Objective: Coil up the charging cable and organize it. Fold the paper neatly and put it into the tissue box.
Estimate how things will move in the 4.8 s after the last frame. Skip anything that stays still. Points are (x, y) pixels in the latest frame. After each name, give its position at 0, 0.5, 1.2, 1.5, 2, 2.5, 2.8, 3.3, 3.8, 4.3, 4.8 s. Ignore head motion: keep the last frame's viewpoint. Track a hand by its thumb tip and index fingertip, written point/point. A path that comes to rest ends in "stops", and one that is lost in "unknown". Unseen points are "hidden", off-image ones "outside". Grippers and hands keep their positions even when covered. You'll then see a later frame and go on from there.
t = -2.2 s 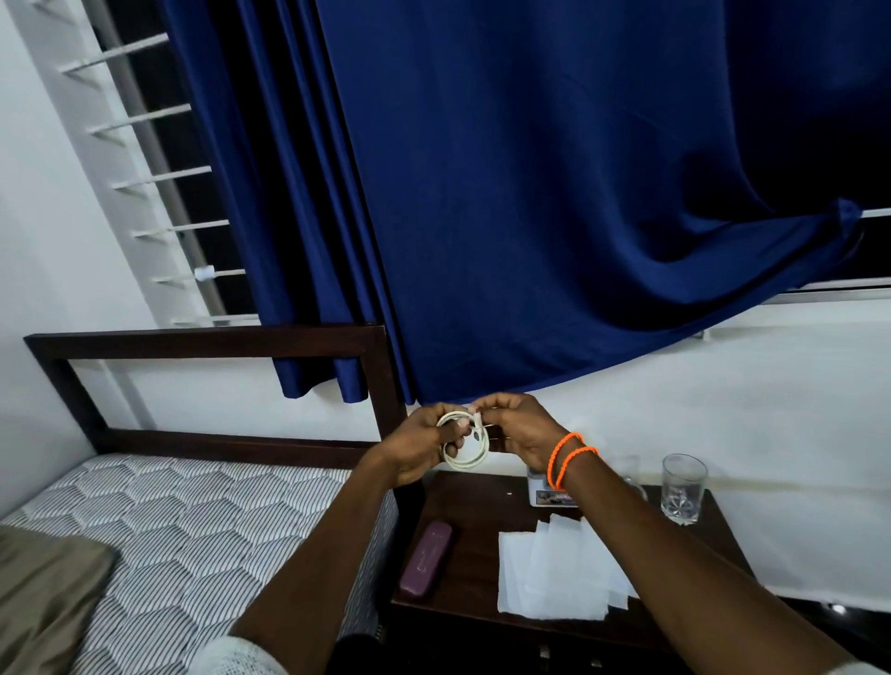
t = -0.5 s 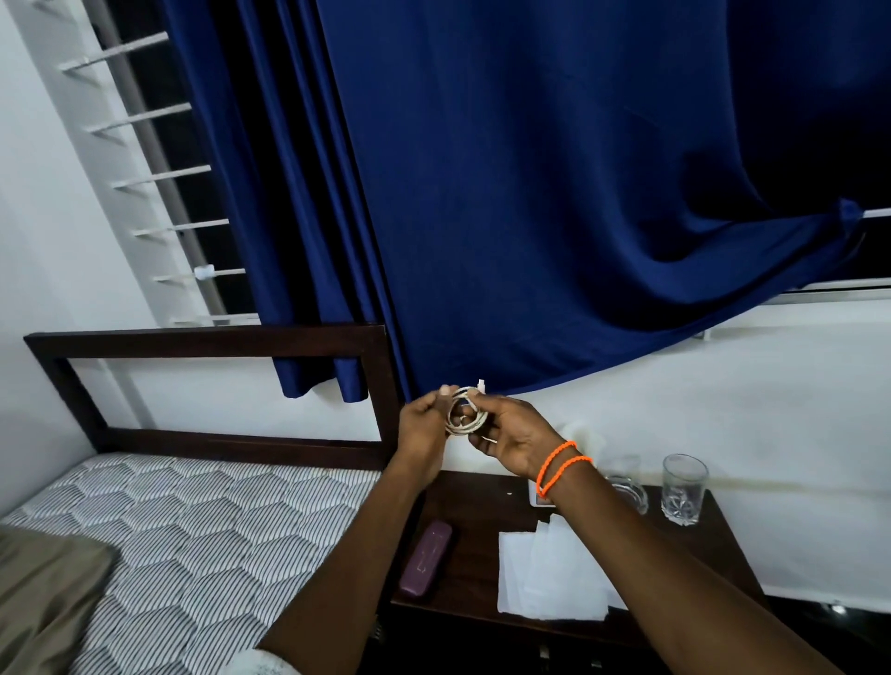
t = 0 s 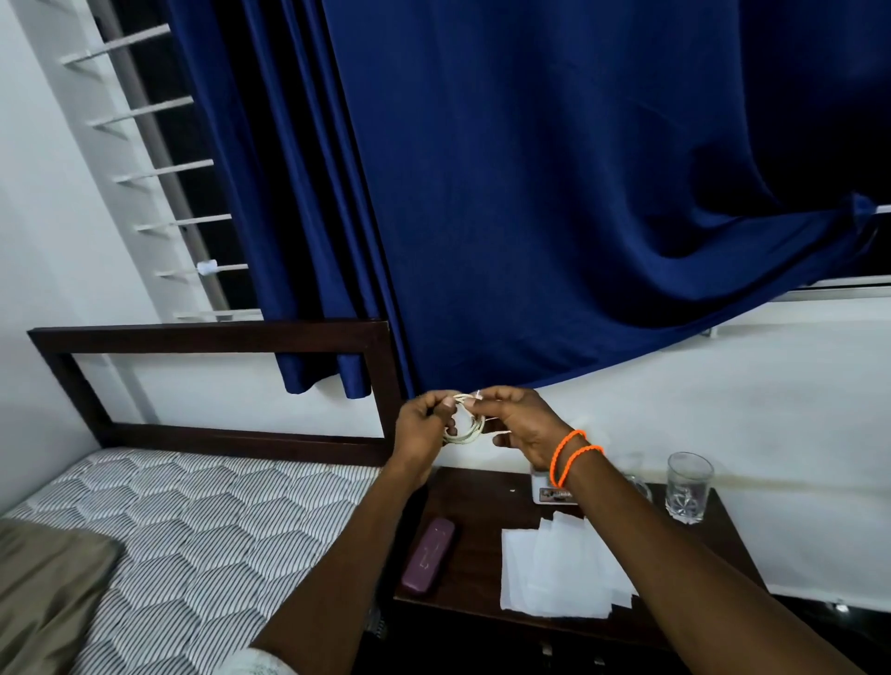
white charging cable: (464, 418) (484, 433) (477, 481) (477, 483) stops
stack of white paper napkins: (560, 568) (560, 568) (560, 568) (560, 568) (560, 568) (560, 568) (560, 568) (590, 553) (588, 562) (567, 562) (571, 563)
left hand: (449, 404)/(460, 402) (472, 429)/(471, 437) (456, 486)/(461, 489) (457, 482)/(461, 477) (458, 484)/(456, 487) (518, 517)/(525, 521) (559, 542)/(570, 548) (598, 565)/(571, 535) (572, 553)/(558, 533) (562, 550)/(540, 536) (552, 547)/(547, 552)
right hand: (465, 403)/(466, 402) (495, 435)/(494, 435) (494, 474)/(493, 486) (491, 488)/(489, 497) (494, 493)/(488, 501) (571, 529)/(569, 532) (638, 550)/(638, 558) (637, 569)/(661, 565) (626, 564)/(647, 552) (589, 570)/(600, 545) (596, 559)/(614, 535)

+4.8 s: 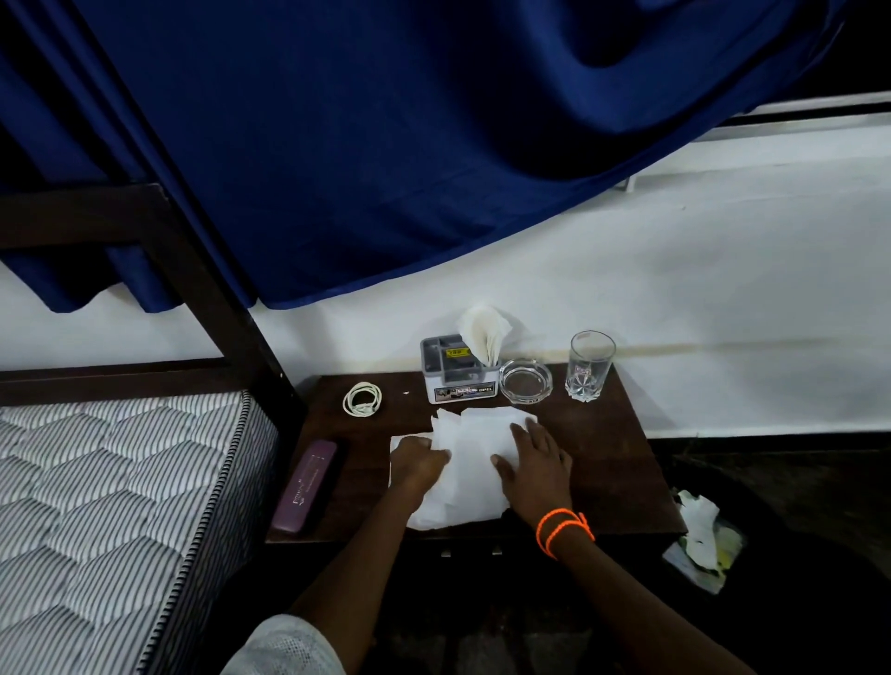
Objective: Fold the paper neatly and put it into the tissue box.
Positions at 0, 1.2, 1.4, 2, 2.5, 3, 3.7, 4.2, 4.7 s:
stack of white paper napkins: (469, 465) (468, 465) (459, 466) (460, 463) (463, 453) (457, 469) (445, 474) stops
left hand: (448, 453)/(443, 457) (449, 480)/(442, 474) (446, 478)/(445, 477) (441, 476)/(445, 472) (450, 463)/(442, 482) (438, 445)/(436, 444) (437, 509)/(424, 470) (439, 501)/(426, 492) (417, 484)/(399, 474)
right hand: (495, 458)/(514, 428) (496, 460)/(496, 457) (472, 472)/(474, 470) (468, 474)/(469, 478) (448, 490)/(453, 488) (508, 427)/(510, 449) (463, 492)/(466, 478) (460, 463)/(466, 473) (478, 472)/(489, 472)

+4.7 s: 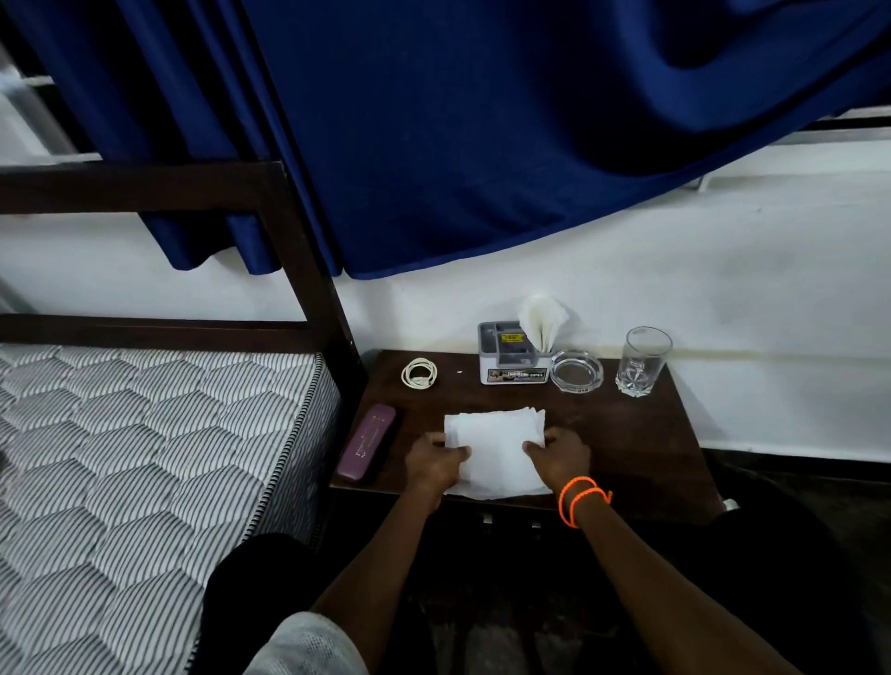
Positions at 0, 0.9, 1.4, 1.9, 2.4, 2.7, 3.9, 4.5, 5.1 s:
stack of white paper napkins: (496, 451) (492, 441) (504, 389) (505, 422) (505, 398) (503, 405) (494, 400) (496, 457) (498, 391)
left hand: (468, 451)/(451, 441) (467, 436)/(454, 436) (480, 395)/(481, 381) (499, 424)/(486, 401) (491, 402)/(476, 379) (496, 425)/(484, 405) (487, 398)/(481, 391) (488, 436)/(480, 437) (494, 401)/(484, 382)
right hand: (526, 448)/(536, 449) (520, 432)/(536, 422) (519, 399)/(525, 376) (516, 424)/(516, 395) (523, 401)/(527, 391) (515, 422)/(516, 392) (519, 414)/(525, 380) (510, 435)/(510, 434) (516, 409)/(516, 385)

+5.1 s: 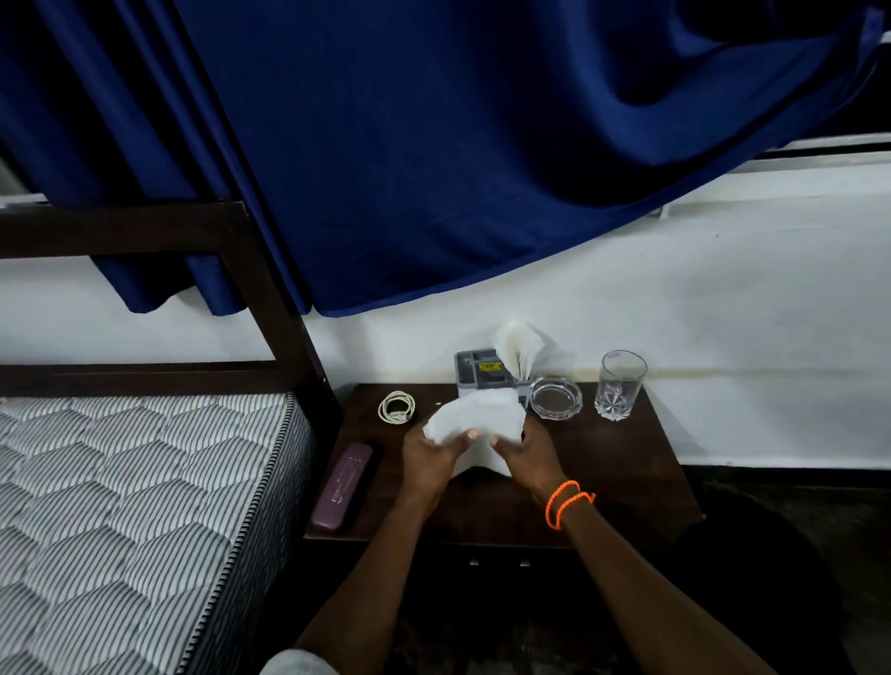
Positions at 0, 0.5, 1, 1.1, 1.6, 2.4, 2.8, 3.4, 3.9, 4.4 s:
stack of white paper napkins: (477, 425) (476, 424) (475, 432) (469, 432) (470, 439) (470, 431) (480, 417) (474, 421) (474, 427) (470, 400)
left hand: (474, 436)/(462, 416) (477, 442)/(462, 422) (473, 451)/(458, 434) (472, 450)/(459, 435) (473, 451)/(461, 432) (475, 437)/(460, 418) (477, 432)/(477, 416) (474, 436)/(458, 422) (461, 443)/(451, 441) (457, 415)/(450, 428)
right hand: (496, 442)/(496, 417) (487, 443)/(489, 418) (493, 447)/(506, 419) (484, 454)/(494, 423) (486, 451)/(492, 425) (495, 422)/(496, 411) (507, 425)/(502, 406) (499, 424)/(502, 412) (501, 432)/(506, 409) (499, 402)/(493, 398)

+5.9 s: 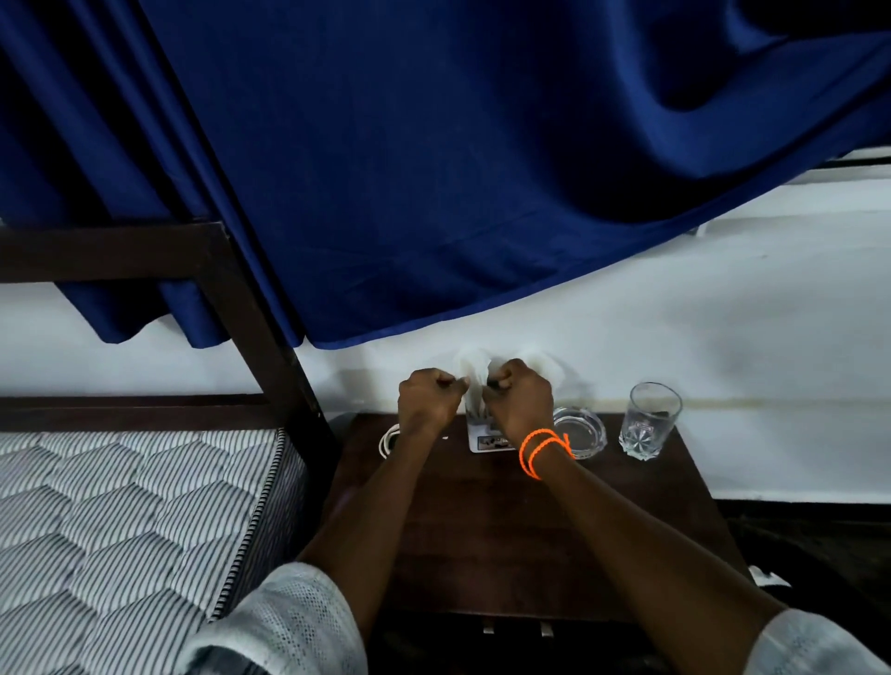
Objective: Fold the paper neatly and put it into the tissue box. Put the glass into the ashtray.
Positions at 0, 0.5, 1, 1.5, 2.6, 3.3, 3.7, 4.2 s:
clear drinking glass: (647, 420) (647, 420) (647, 420) (647, 420) (651, 417) (596, 400) (583, 406) (581, 410)
left hand: (468, 376)/(460, 385) (529, 429)/(530, 430) (684, 482)/(676, 481) (804, 535)/(803, 542) (656, 438)/(636, 403) (601, 418)/(580, 389) (591, 421)/(576, 401) (582, 426)/(567, 409)
right hand: (488, 393)/(496, 387) (581, 436)/(590, 422) (733, 497)/(755, 496) (858, 572)/(872, 563) (655, 436)/(671, 408) (603, 425)/(617, 386) (586, 428)/(601, 394) (582, 430)/(600, 395)

